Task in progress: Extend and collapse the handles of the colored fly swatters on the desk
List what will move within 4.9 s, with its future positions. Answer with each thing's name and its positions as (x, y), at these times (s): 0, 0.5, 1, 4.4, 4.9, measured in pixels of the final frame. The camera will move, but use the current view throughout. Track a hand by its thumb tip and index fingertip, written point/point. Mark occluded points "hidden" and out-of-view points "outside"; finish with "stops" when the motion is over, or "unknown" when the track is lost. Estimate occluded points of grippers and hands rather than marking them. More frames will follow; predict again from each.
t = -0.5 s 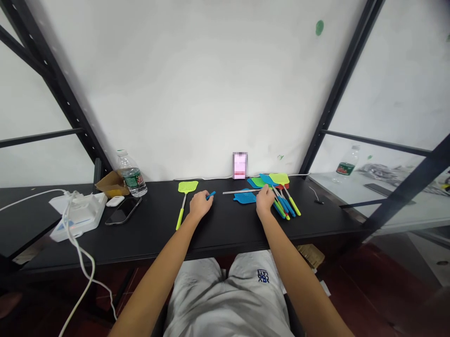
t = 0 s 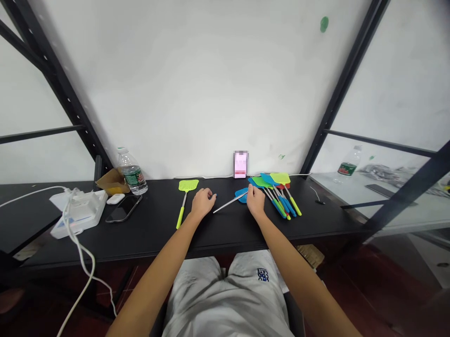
left hand: (215, 195)/(213, 198) (232, 204)/(226, 210) (233, 202)/(225, 211) (226, 202)/(225, 203) (226, 199)/(223, 205)
right hand: (251, 185)/(250, 196) (238, 189)/(243, 200) (235, 191)/(240, 200) unknown

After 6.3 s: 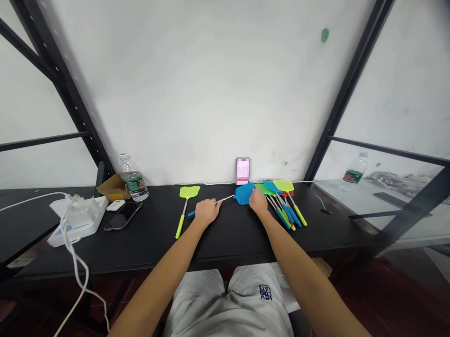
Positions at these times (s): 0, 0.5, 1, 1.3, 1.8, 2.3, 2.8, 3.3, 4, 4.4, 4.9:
blue fly swatter head: (244, 194) (245, 192) (245, 191) (245, 192) (244, 192) (240, 193) (241, 187) (253, 172) (257, 177) (283, 173) (290, 169)
blue-grip telescopic swatter handle: (212, 204) (211, 203) (212, 203) (212, 203) (212, 203) (211, 204) (212, 202) (229, 193) (231, 196) (250, 190) (294, 197)
left hand: (222, 201)/(215, 206) (224, 200)/(214, 207) (224, 199)/(214, 207) (225, 200)/(214, 207) (225, 200)/(214, 208) (225, 200)/(215, 207) (224, 197)/(216, 204) (228, 198)/(229, 202) (231, 200)/(230, 204) (229, 196)/(227, 195) (211, 200)/(203, 195)
right hand: (254, 189)/(253, 191) (257, 184)/(254, 192) (256, 184)/(253, 192) (255, 184)/(253, 192) (253, 184)/(252, 193) (249, 185)/(248, 193) (253, 182)/(251, 190) (229, 189)/(229, 202) (234, 189)/(232, 201) (257, 180)/(250, 190) (287, 186)/(292, 189)

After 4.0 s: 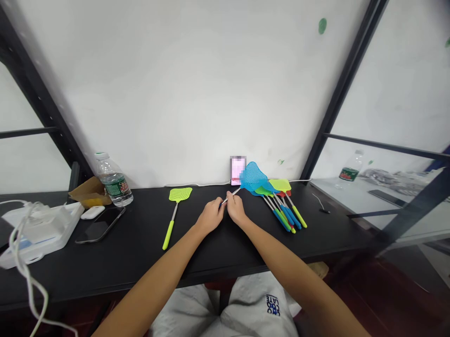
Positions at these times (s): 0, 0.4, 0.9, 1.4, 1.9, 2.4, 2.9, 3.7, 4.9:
blue fly swatter head: (253, 178) (281, 174) (287, 169) (284, 175) (280, 180) (276, 186) stops
blue-grip telescopic swatter handle: (225, 200) (245, 192) (292, 199) (290, 205) (288, 211) stops
lime green fly swatter head: (180, 194) (180, 194) (180, 194) (180, 194) (186, 194) (210, 196) (224, 201) (225, 197) (228, 195)
lime-grip telescopic swatter handle: (171, 225) (171, 225) (171, 225) (171, 225) (178, 221) (195, 217) (199, 219) (192, 223) (194, 221)
left hand: (225, 204)/(225, 209) (223, 200)/(221, 199) (204, 205)/(195, 199) (203, 205)/(189, 201) (203, 205)/(192, 204) (203, 208)/(202, 204) (213, 208)/(213, 210) (215, 206)/(215, 211) (218, 204)/(214, 212)
right hand: (229, 192)/(227, 205) (253, 182)/(245, 192) (284, 187)/(290, 190) unknown

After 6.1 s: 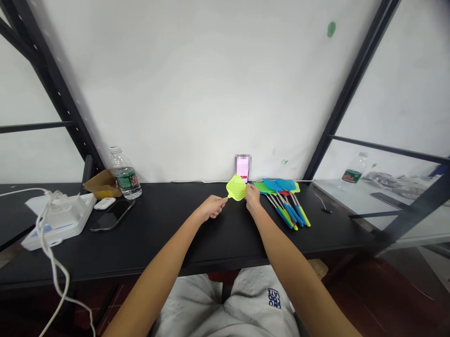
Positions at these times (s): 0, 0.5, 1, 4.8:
lime green fly swatter head: (237, 187) (237, 188) (239, 191) (234, 198)
lime-grip telescopic swatter handle: (212, 210) (211, 215) (209, 218) (226, 196)
left hand: (230, 198)/(222, 206) (230, 198)/(223, 207) (229, 197)/(222, 207) (216, 202)/(214, 202)

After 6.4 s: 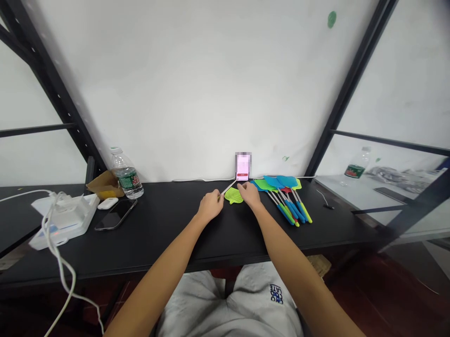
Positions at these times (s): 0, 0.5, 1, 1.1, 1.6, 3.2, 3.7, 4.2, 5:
lime green fly swatter head: (233, 196) (232, 197) (237, 192) (243, 188) (247, 186) hidden (247, 192) (246, 190) (246, 182)
lime-grip telescopic swatter handle: (220, 196) (220, 198) (217, 197) (215, 197) (214, 197) (215, 203) (213, 204) (213, 204) (215, 200)
left hand: (222, 195)/(220, 199) (222, 197)/(219, 200) (221, 196)/(217, 201) (220, 196)/(216, 201) (220, 194)/(214, 203) (226, 200)/(215, 210) (225, 200)/(215, 209) (225, 200)/(215, 209) (222, 198)/(217, 204)
right hand: (237, 184)/(240, 189) (229, 202)/(242, 190) (245, 184)/(246, 190) (253, 180)/(250, 188) (260, 180)/(255, 186) unknown

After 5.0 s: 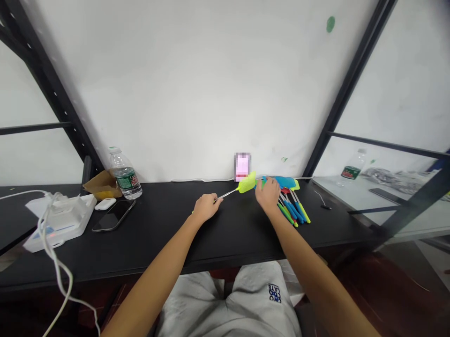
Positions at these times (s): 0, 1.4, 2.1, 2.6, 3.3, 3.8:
lime green fly swatter head: (247, 183) (257, 168) hidden hidden (274, 181) (273, 181)
lime-grip telescopic swatter handle: (215, 200) (227, 199) hidden hidden (291, 206) (290, 209)
left hand: (222, 199)/(217, 204) (231, 200)/(228, 207) (237, 204)/(230, 214) (235, 205)/(230, 214) stops
right hand: (261, 181)/(266, 179) (230, 198)/(233, 205) unknown

